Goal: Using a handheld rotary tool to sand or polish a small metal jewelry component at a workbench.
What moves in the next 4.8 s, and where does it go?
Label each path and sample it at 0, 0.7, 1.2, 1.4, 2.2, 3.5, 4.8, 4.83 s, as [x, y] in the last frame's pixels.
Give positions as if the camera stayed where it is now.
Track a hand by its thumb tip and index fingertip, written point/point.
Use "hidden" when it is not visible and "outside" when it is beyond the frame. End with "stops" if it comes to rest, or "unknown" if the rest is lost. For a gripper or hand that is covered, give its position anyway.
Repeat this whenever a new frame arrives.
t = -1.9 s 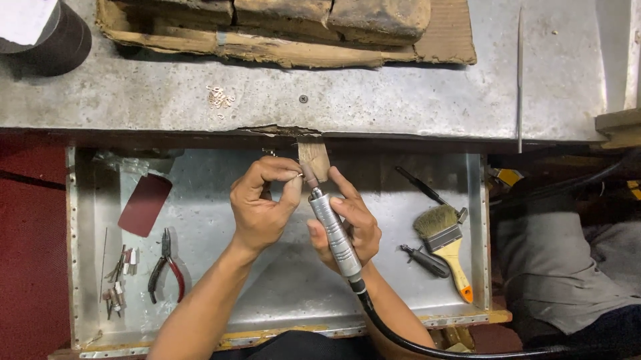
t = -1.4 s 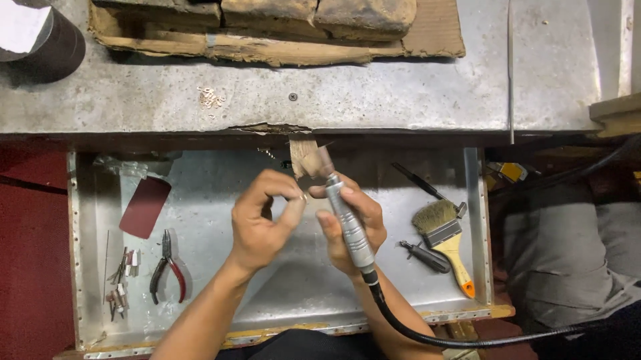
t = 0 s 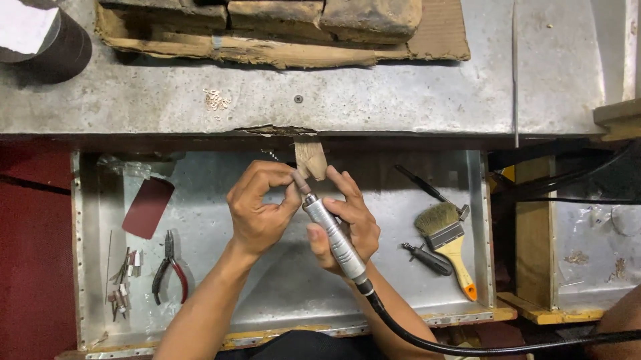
silver rotary tool handpiece: [334, 237] [331, 237] [331, 235] [329, 237] [334, 236] [347, 233] [334, 238] [334, 238]
small metal jewelry piece: [293, 179] [295, 179] [297, 179] [295, 179] [296, 177] [309, 208] [293, 176] [293, 176]
left hand: [295, 176]/[293, 183] [295, 176]/[294, 183] [295, 175]/[293, 179] [295, 176]/[293, 182] [293, 172]/[294, 177] [303, 207]/[305, 207] [294, 169]/[292, 175] [294, 169]/[292, 175]
right hand: [310, 225]/[324, 203] [304, 225]/[322, 201] [305, 222]/[323, 200] [304, 224]/[322, 202] [307, 225]/[325, 202] [313, 209]/[328, 208] [313, 226]/[326, 206] [312, 226]/[325, 206]

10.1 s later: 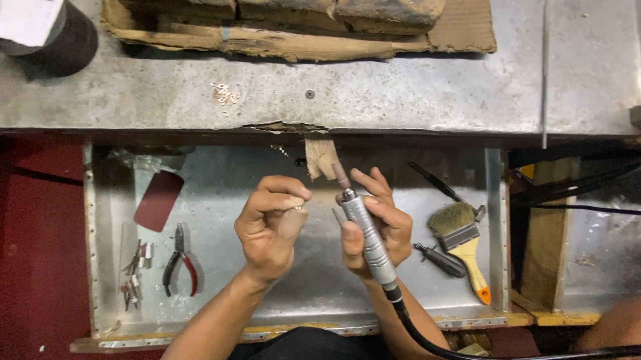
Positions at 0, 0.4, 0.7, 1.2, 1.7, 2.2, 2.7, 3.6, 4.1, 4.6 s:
silver rotary tool handpiece: [368, 239] [363, 239] [345, 243] [357, 231] [366, 232] [363, 233] [342, 235] [348, 234] [360, 238] [348, 235]
small metal jewelry piece: [298, 208] [298, 187] [303, 189] [310, 192] [326, 210] [294, 182] [302, 178] [306, 184] [317, 197] [303, 180]
left hand: [303, 202]/[300, 203] [296, 187]/[301, 188] [301, 176]/[305, 179] [308, 189]/[311, 189] [319, 212]/[321, 209] [289, 184]/[288, 189] [298, 176]/[296, 186] [304, 183]/[299, 193] [318, 200]/[311, 192] [308, 179]/[296, 173]
right hand: [344, 223]/[363, 202] [337, 225]/[355, 204] [318, 231]/[334, 208] [323, 217]/[340, 201] [331, 209]/[347, 203] [333, 229]/[344, 202] [315, 228]/[331, 200] [319, 226]/[340, 197] [334, 228]/[353, 197] [319, 226]/[340, 198]

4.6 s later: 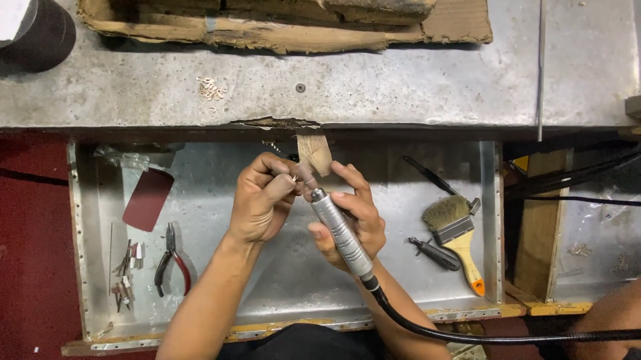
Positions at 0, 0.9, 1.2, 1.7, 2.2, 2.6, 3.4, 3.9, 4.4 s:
silver rotary tool handpiece: [342, 235] [341, 232] [352, 235] [337, 235] [352, 228] [355, 233] [357, 228] [335, 234] [330, 231]
small metal jewelry piece: [294, 178] [298, 179] [298, 177] [296, 178] [306, 192] [315, 204] [317, 208] [293, 176] [293, 175]
left hand: [300, 177]/[287, 171] [296, 174]/[289, 169] [296, 176]/[286, 171] [297, 174]/[288, 169] [298, 182]/[289, 179] [312, 204]/[306, 192] [314, 206]/[313, 211] [292, 174]/[285, 186] [293, 173]/[289, 185]
right hand: [312, 226]/[333, 197] [312, 224]/[328, 198] [327, 225]/[341, 199] [309, 225]/[327, 200] [321, 216]/[340, 194] [319, 209]/[336, 208] [322, 212]/[341, 202] [308, 227]/[328, 198] [301, 224]/[319, 196]

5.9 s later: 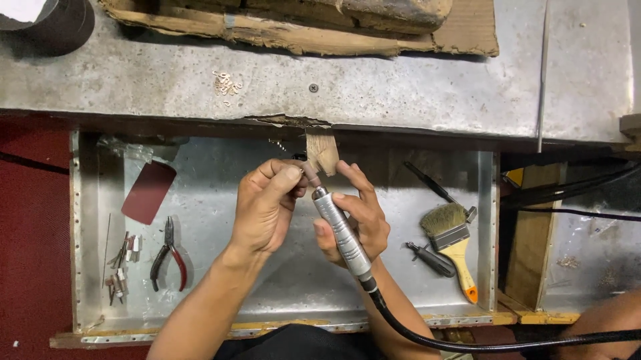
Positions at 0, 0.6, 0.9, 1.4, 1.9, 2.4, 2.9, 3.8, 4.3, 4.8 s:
silver rotary tool handpiece: [342, 233] [345, 235] [346, 234] [364, 233] [366, 231] [340, 232] [341, 228] [339, 229] [340, 231] [344, 232]
small metal jewelry piece: [301, 171] [302, 170] [305, 168] [324, 204] [325, 201] [302, 173] stops
left hand: [302, 170]/[297, 178] [302, 168]/[298, 177] [301, 169]/[298, 177] [323, 200]/[318, 210] [319, 198]/[318, 202] [301, 173]/[298, 180] stops
right hand: [317, 221]/[334, 199] [320, 224]/[336, 201] [320, 223]/[336, 200] [326, 208]/[349, 204] [329, 212]/[348, 203] [312, 225]/[333, 198] [312, 219]/[333, 194] [312, 218]/[333, 194] [314, 220]/[333, 197] [316, 221]/[334, 195]

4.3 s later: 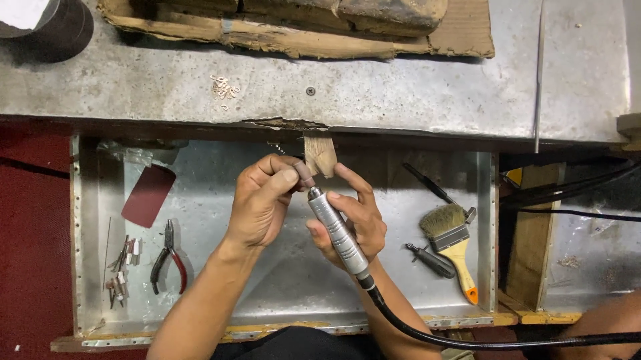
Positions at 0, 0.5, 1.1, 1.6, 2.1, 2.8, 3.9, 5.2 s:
silver rotary tool handpiece: [338, 233] [341, 234] [360, 235] [362, 233] [361, 232] [342, 236] [335, 234] [343, 234]
small metal jewelry piece: [298, 174] [298, 174] [323, 204] [322, 207] [319, 207] [305, 172] stops
left hand: [297, 174]/[295, 181] [297, 174]/[297, 178] [320, 200]/[320, 206] [319, 197]/[323, 211] [318, 197]/[318, 208] [305, 173]/[305, 183] stops
right hand: [311, 222]/[330, 198] [314, 223]/[331, 197] [327, 206]/[345, 209] [323, 208]/[346, 211] [324, 210]/[344, 208] [316, 228]/[335, 200] [309, 223]/[328, 198] [320, 222]/[337, 197]

